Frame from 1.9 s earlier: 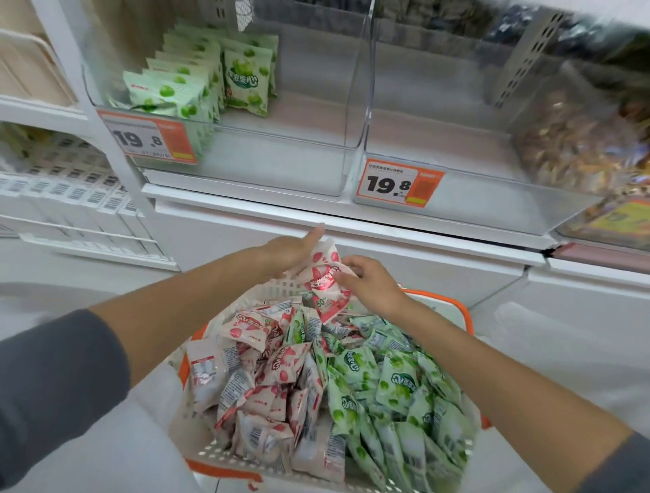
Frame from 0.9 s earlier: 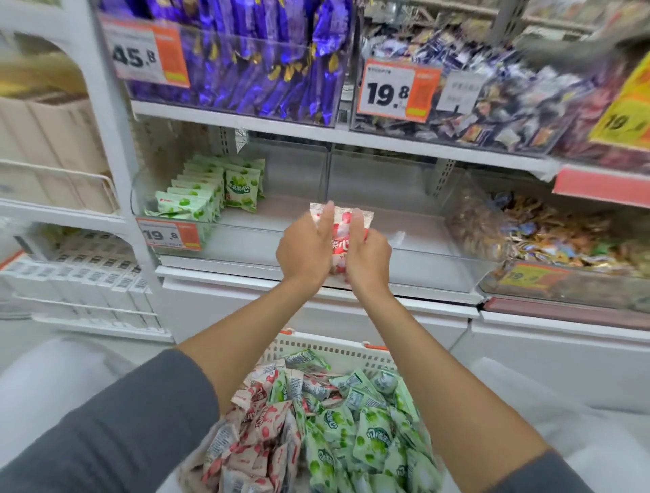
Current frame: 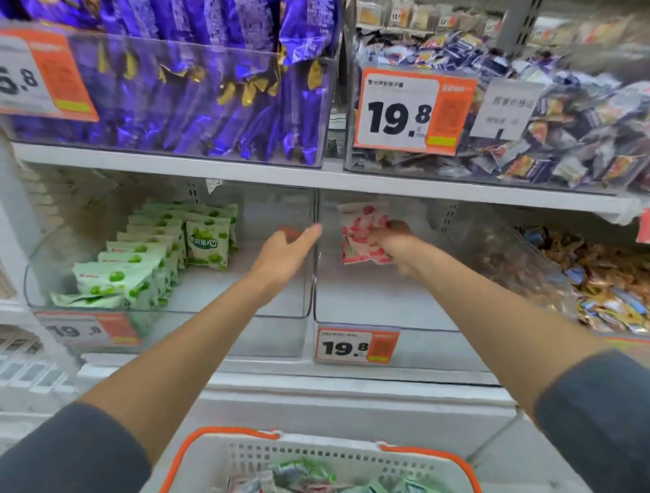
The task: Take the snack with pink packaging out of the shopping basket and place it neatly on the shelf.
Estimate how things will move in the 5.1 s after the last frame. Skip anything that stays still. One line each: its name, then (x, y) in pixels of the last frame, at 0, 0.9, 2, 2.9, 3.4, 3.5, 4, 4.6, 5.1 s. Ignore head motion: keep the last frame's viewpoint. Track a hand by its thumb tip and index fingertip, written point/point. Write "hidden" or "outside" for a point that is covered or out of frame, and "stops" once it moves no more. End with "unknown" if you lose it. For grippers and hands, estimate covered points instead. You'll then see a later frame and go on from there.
pink snack packet: (366, 233) (342, 233) (343, 227) stops
pink snack packet: hidden hidden outside (302, 460) (287, 454) (284, 434) (337, 267) (344, 241) (341, 240)
left hand: (318, 224)/(306, 239) (322, 233)/(312, 255) (239, 476)/(237, 473) (286, 446)/(313, 461) (268, 402)/(283, 447) (264, 389)/(281, 432) (318, 211)/(321, 254) (320, 234)/(309, 257) (321, 233)/(312, 256)
right hand: (366, 242)/(366, 239) (357, 237)/(354, 245) outside (298, 419)/(314, 436) (295, 421)/(297, 451) (287, 402)/(288, 426) (338, 266)/(338, 265) (325, 248)/(352, 240) (340, 243)/(354, 250)

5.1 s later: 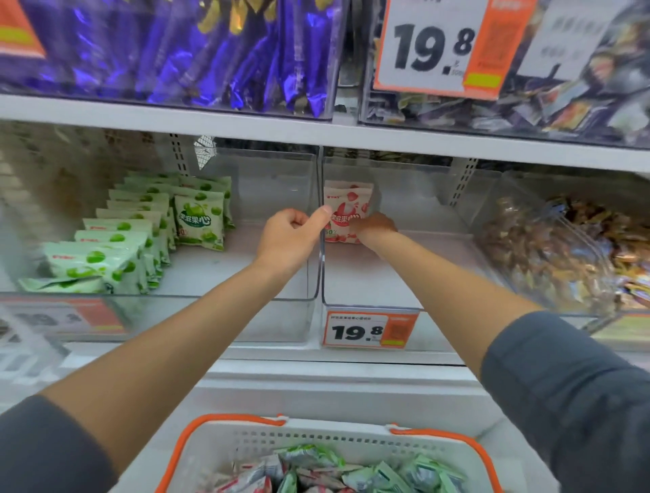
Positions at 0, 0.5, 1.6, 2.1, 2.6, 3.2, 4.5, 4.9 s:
pink snack packet: hidden hidden (337, 468) (304, 438) (327, 407) (400, 228) (348, 221) (347, 222)
left hand: (327, 204)/(316, 231) (313, 386)/(299, 406) outside/(325, 451) (279, 385)/(295, 419) (295, 386)/(298, 397) (298, 259)/(301, 257) (296, 222)/(293, 240) (296, 227)/(287, 234)
right hand: (345, 218)/(359, 226) (340, 397)/(327, 399) (360, 458)/(349, 433) (313, 389)/(310, 432) (348, 367)/(341, 393) (409, 227)/(413, 218) (330, 241)/(362, 216) (343, 241)/(371, 213)

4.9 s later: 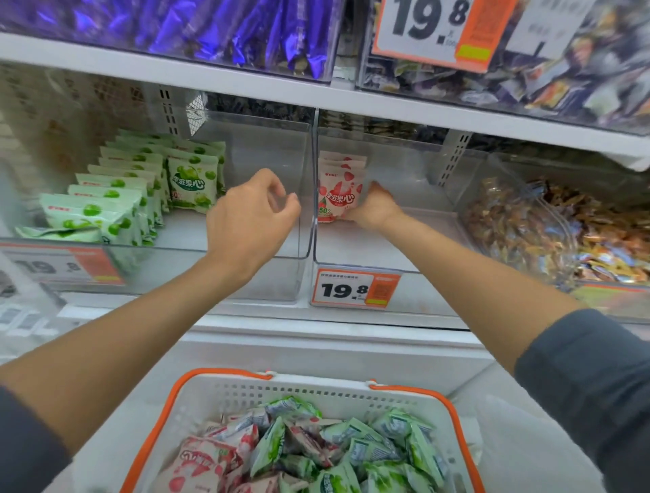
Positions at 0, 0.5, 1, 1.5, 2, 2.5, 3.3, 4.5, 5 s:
pink snack packet: outside outside outside (270, 458) (327, 376) (336, 307) (338, 207) (343, 207) (343, 207)
green snack packet: (269, 446) (269, 446) (269, 446) (269, 446) (269, 446) (269, 446) (269, 446) (269, 446) (281, 435)
left hand: (292, 190)/(282, 197) (258, 398)/(232, 421) (222, 404)/(206, 417) (241, 398)/(251, 388) (327, 330)/(343, 326) (317, 253)/(319, 292) (252, 221)/(245, 245) (239, 405)/(230, 416) (237, 377)/(216, 403)
right hand: (335, 211)/(362, 186) (326, 380)/(315, 377) outside (274, 438)/(295, 458) (334, 329)/(330, 364) (326, 291)/(333, 288) (330, 215)/(346, 206) (325, 409)/(310, 399) (287, 417)/(291, 422)

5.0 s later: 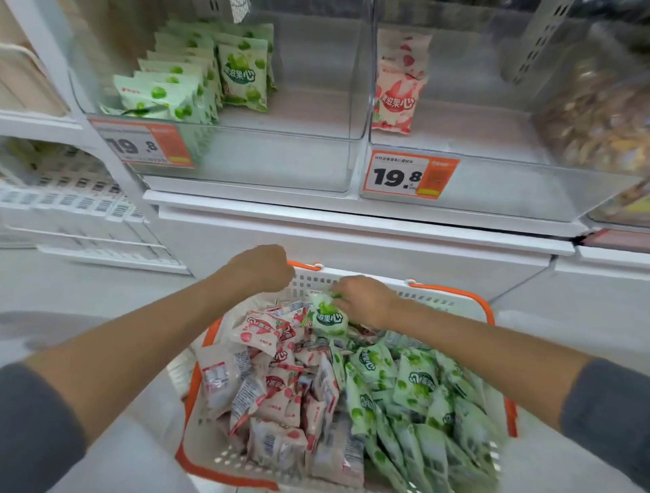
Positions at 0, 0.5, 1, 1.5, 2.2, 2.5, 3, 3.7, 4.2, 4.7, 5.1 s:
green snack packet: (328, 314) (345, 240) (333, 217) (257, 63) (244, 78) (242, 78) (239, 79) (239, 79) (239, 79) (239, 79) hidden
green snack packet: hidden hidden hidden hidden hidden hidden hidden (356, 281) (333, 243) (279, 128) (245, 80)
left hand: (292, 261)/(276, 277) (347, 215)/(325, 256) (303, 182)/(293, 229) (153, 40)/(162, 56) (151, 57)/(164, 71) (149, 54)/(164, 66) (305, 257)/(306, 270) (358, 297)/(359, 267) (320, 215)/(321, 248) (257, 88)/(258, 146) (148, 52)/(154, 92)
right hand: (334, 299)/(337, 305) (360, 229)/(352, 238) (323, 237)/(328, 228) (254, 78)/(278, 69) (263, 87)/(258, 90) (262, 87)/(264, 97) (355, 270)/(343, 271) (377, 271)/(376, 277) (332, 217)/(331, 246) (274, 129)/(280, 128) (242, 81)/(263, 85)

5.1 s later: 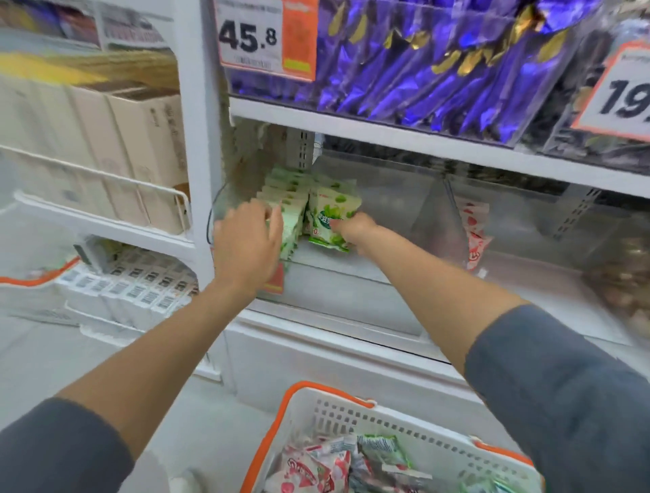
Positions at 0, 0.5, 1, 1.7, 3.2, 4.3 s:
green snack packet: hidden hidden hidden outside (353, 214) (325, 226)
left hand: (276, 204)/(269, 230) (276, 212)/(275, 223) (351, 325)/(355, 335) (394, 455)/(393, 469) (295, 193)/(291, 213) (354, 308)/(362, 307)
right hand: (330, 220)/(342, 222) (320, 229)/(328, 226) (391, 298)/(378, 292) outside/(450, 488) (345, 237)/(353, 234) (388, 291)/(372, 291)

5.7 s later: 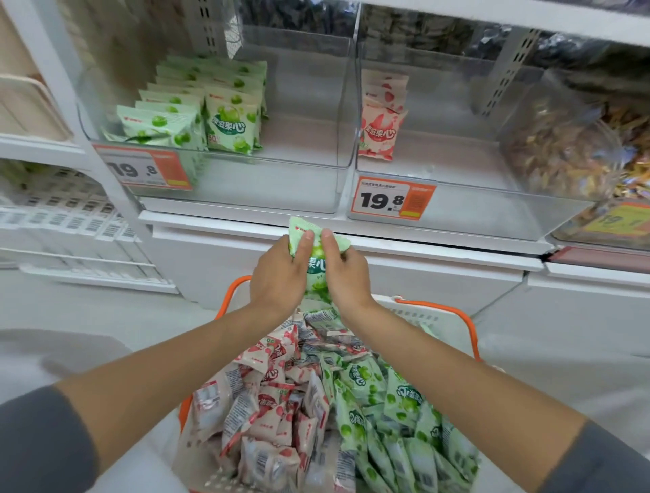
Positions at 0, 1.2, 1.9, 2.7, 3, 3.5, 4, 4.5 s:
green snack packet: (316, 259) (232, 133) (225, 132) (225, 132) (225, 132) hidden hidden hidden
green snack packet: (404, 398) (404, 398) (404, 398) (343, 287) (327, 274) (229, 125) (217, 122) (215, 136)
left hand: (307, 230)/(308, 252) (167, 123)/(165, 117) (289, 234)/(291, 235) (332, 265)/(331, 287) (315, 243)/(299, 275) (240, 81)/(219, 104) (234, 100)/(215, 114) (211, 107)/(212, 105)
right hand: (326, 231)/(322, 262) (233, 149)/(252, 141) (339, 240)/(334, 238) (351, 281)/(350, 279) (346, 272)/(341, 280) (263, 153)/(263, 146) (250, 148)/(256, 145) (224, 156)/(252, 149)

